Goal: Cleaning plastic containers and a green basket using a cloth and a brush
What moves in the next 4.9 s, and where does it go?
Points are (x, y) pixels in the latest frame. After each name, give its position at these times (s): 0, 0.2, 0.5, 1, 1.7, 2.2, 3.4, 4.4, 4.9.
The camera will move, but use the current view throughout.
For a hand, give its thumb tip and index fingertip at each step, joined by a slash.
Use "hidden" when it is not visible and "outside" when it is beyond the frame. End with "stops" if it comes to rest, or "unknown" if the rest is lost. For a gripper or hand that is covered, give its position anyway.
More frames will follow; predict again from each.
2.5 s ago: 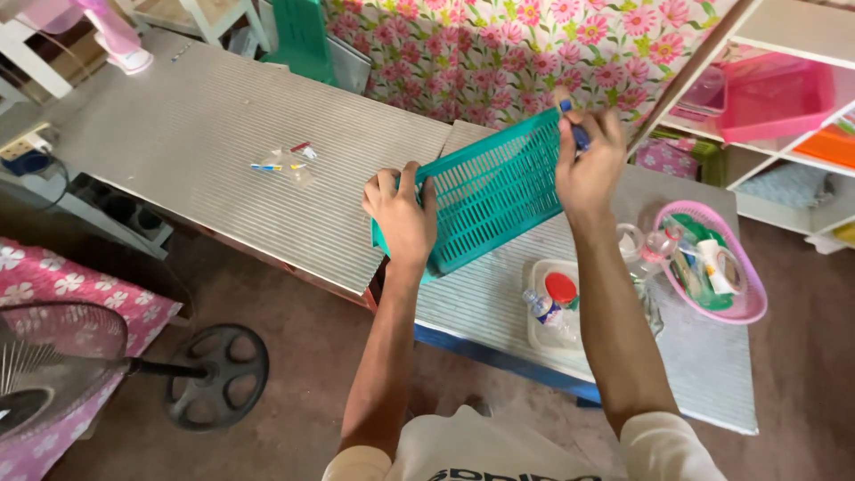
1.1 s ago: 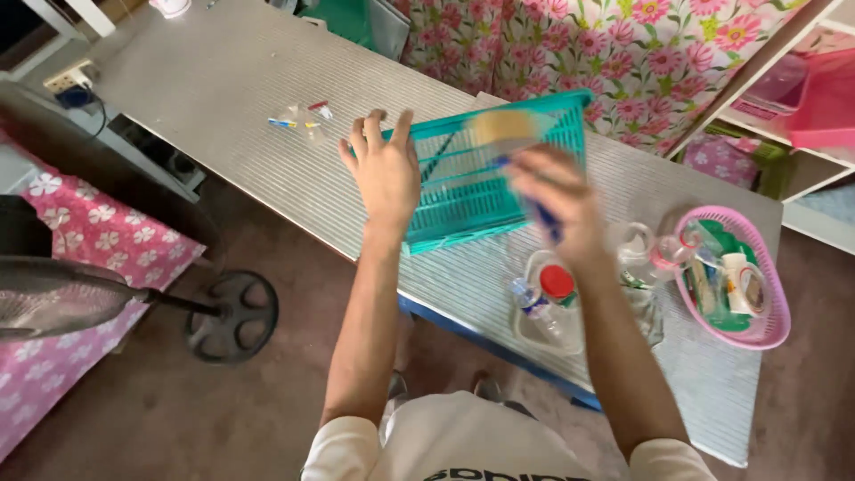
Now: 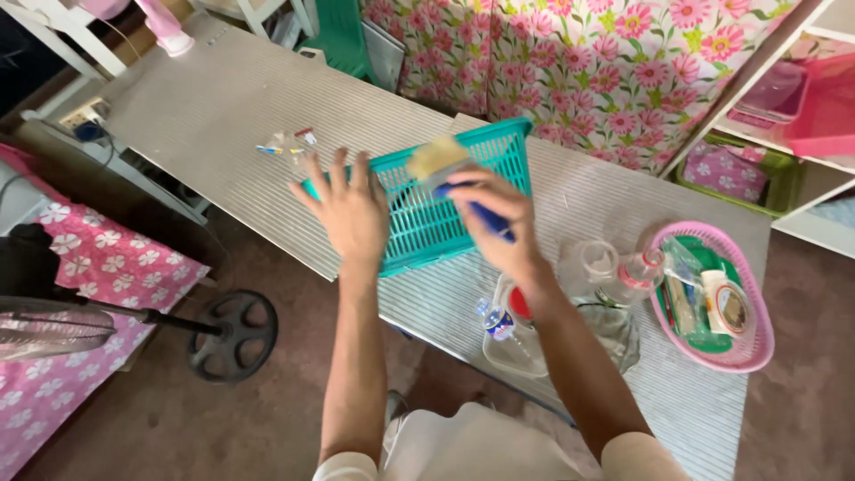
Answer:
green slotted plastic basket: (427, 198) (426, 191) (429, 192) (430, 197) (429, 193) (415, 192) (393, 196) (408, 200) (409, 193)
blue-handled paintbrush: (461, 191) (576, 161) (446, 203) (450, 202) (431, 199) (333, 214) (337, 198) (312, 240) (316, 261)
left hand: (378, 179)/(367, 154) (395, 183)/(382, 143) (409, 191)/(389, 145) (412, 191)/(392, 149) (412, 208)/(379, 151) (301, 198)/(307, 180) (295, 182)/(328, 182) (316, 190)/(325, 190) (317, 191)/(326, 192)
right hand: (464, 195)/(454, 191) (559, 159)/(551, 157) (450, 205)/(443, 202) (446, 201)/(442, 204) (431, 214)/(418, 205) (337, 218)/(319, 210) (333, 206)/(326, 200) (317, 261)/(299, 248) (318, 272)/(311, 266)

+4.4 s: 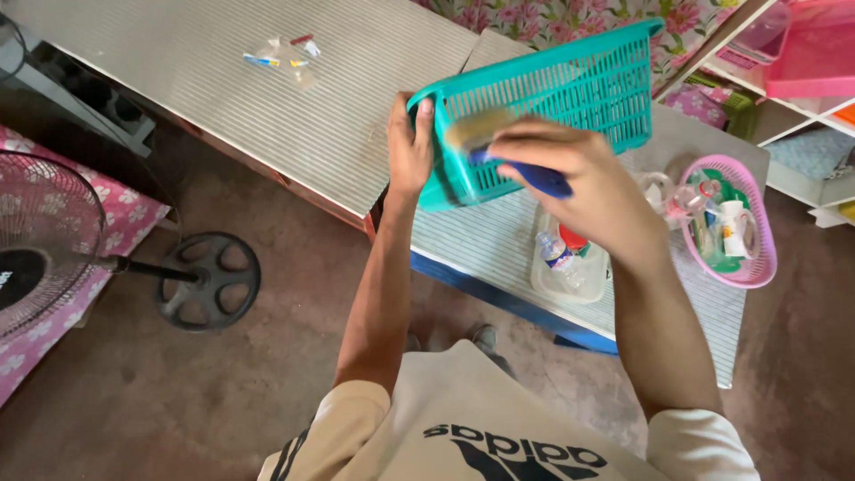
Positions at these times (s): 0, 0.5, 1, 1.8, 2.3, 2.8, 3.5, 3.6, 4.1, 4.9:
green slotted plastic basket: (534, 118) (539, 109) (530, 99) (532, 112) (530, 114) (513, 104) (510, 112) (511, 106) (540, 97) (547, 96)
blue-handled paintbrush: (505, 154) (499, 180) (576, 98) (589, 103) (618, 68) (616, 77) (671, 107) (679, 106) (704, 85) (675, 97)
left hand: (428, 102)/(427, 104) (430, 103)/(430, 106) (426, 93)/(421, 88) (511, 90)/(496, 54) (514, 87)/(499, 50) (532, 82)/(530, 36) (580, 91)/(592, 46) (580, 87)/(588, 42) (587, 73)/(598, 26) (442, 107)/(410, 86)
right hand: (507, 179)/(488, 163) (503, 192)/(488, 186) (577, 109)/(567, 96) (565, 103)/(575, 86) (606, 64)/(611, 34) (605, 78)/(611, 54) (657, 99)/(671, 83) (665, 99)/(677, 88) (680, 80)/(697, 51) (648, 97)/(657, 71)

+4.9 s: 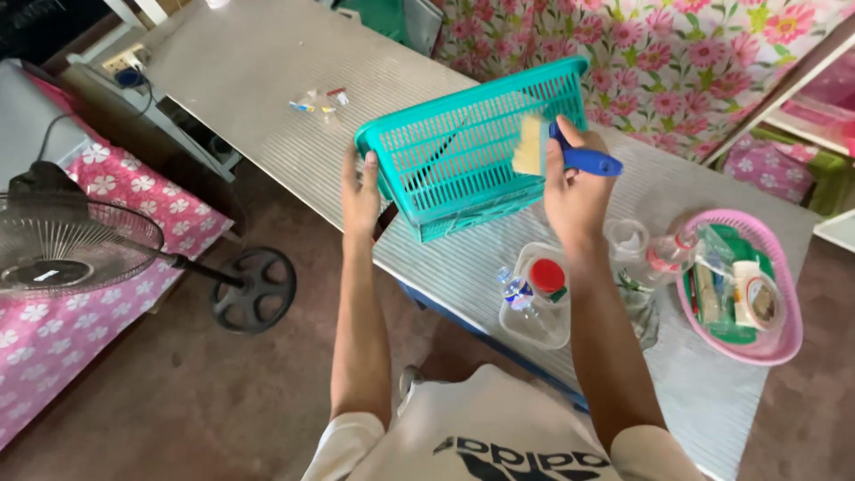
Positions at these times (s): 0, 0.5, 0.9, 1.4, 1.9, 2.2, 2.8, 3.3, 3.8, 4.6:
green slotted plastic basket: (474, 150) (471, 161) (486, 151) (490, 152) (481, 142) (471, 150) (474, 154) (477, 239) (454, 245) (484, 257)
blue-handled paintbrush: (561, 152) (517, 186) (525, 201) (505, 211) (454, 200) (525, 133) (576, 177) (655, 350) (660, 376) (660, 376)
grey cleaning cloth: (641, 318) (641, 318) (641, 318) (641, 318) (641, 318) (641, 318) (641, 318) (623, 309) (601, 302) (501, 291)
left hand: (372, 156)/(353, 138) (369, 159)/(360, 150) (418, 162)/(367, 134) (415, 161)/(364, 129) (411, 158)/(359, 127) (411, 159)/(360, 126) (517, 210)/(511, 161) (618, 313)/(644, 291) (584, 318)/(603, 294) (568, 380)/(583, 355)
right hand: (540, 152)/(544, 129) (505, 187)/(504, 164) (518, 205)/(523, 179) (503, 209)/(500, 189) (447, 199)/(447, 193) (514, 127)/(520, 119) (555, 176)/(562, 159) (653, 338)/(653, 353) (579, 327)/(604, 312) (531, 319)/(539, 286)

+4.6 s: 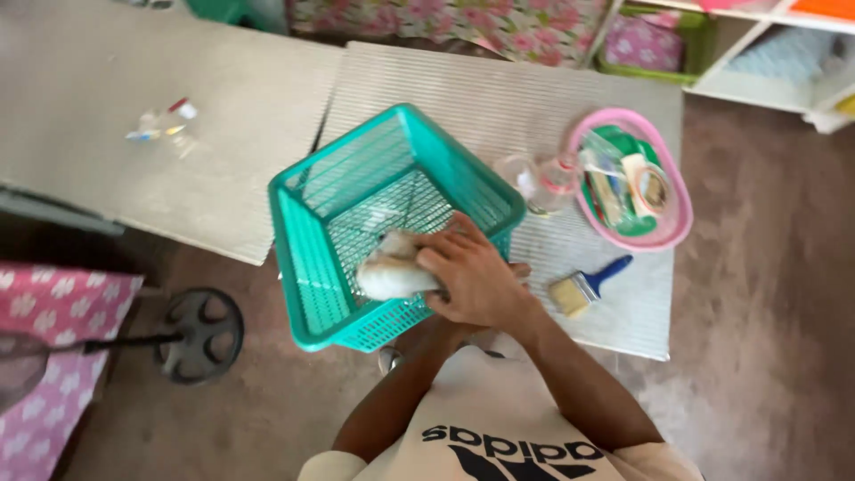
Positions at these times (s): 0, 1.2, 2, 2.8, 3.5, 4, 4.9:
green slotted plastic basket: (387, 227) (317, 120) (294, 137) (309, 150) (323, 139) (304, 128) (228, 204)
grey cleaning cloth: (398, 267) (221, 144) (236, 152) (415, 78) (295, 159) (300, 124) (202, 124)
left hand: (501, 317)/(509, 288) (194, 129)/(198, 126) (219, 133)/(198, 138) (217, 135)/(195, 139) (205, 141)/(185, 151) (210, 130)/(195, 142) (203, 138)/(201, 159)
right hand: (422, 296)/(418, 261) (220, 209)/(238, 179) (257, 187)/(238, 148) (419, 103)/(430, 59) (296, 192)/(271, 150) (289, 166)/(269, 106) (245, 145)/(225, 85)

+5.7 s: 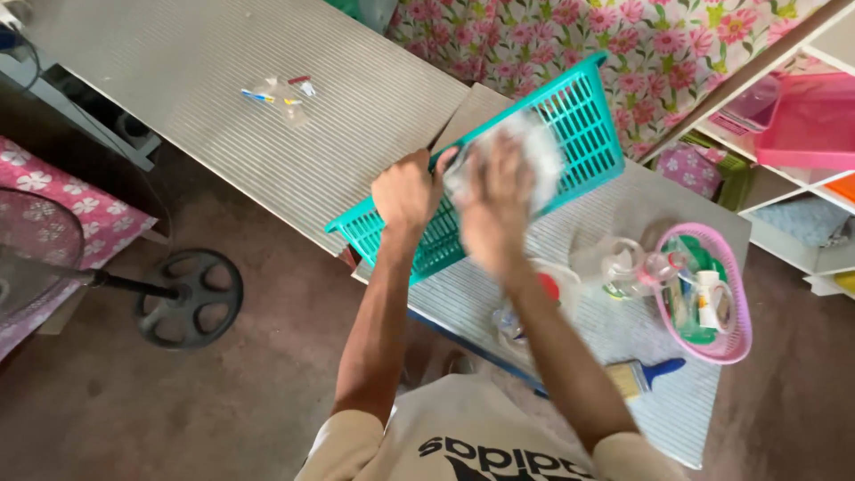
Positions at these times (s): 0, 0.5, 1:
green slotted plastic basket: (481, 176) (447, 214) (466, 194)
grey cleaning cloth: (508, 163) (541, 159) (527, 141)
left hand: (447, 161)/(422, 180) (453, 169)/(427, 189) (465, 156)/(438, 171)
right hand: (464, 200)/(477, 153) (496, 171)/(517, 135) (502, 151)/(517, 116)

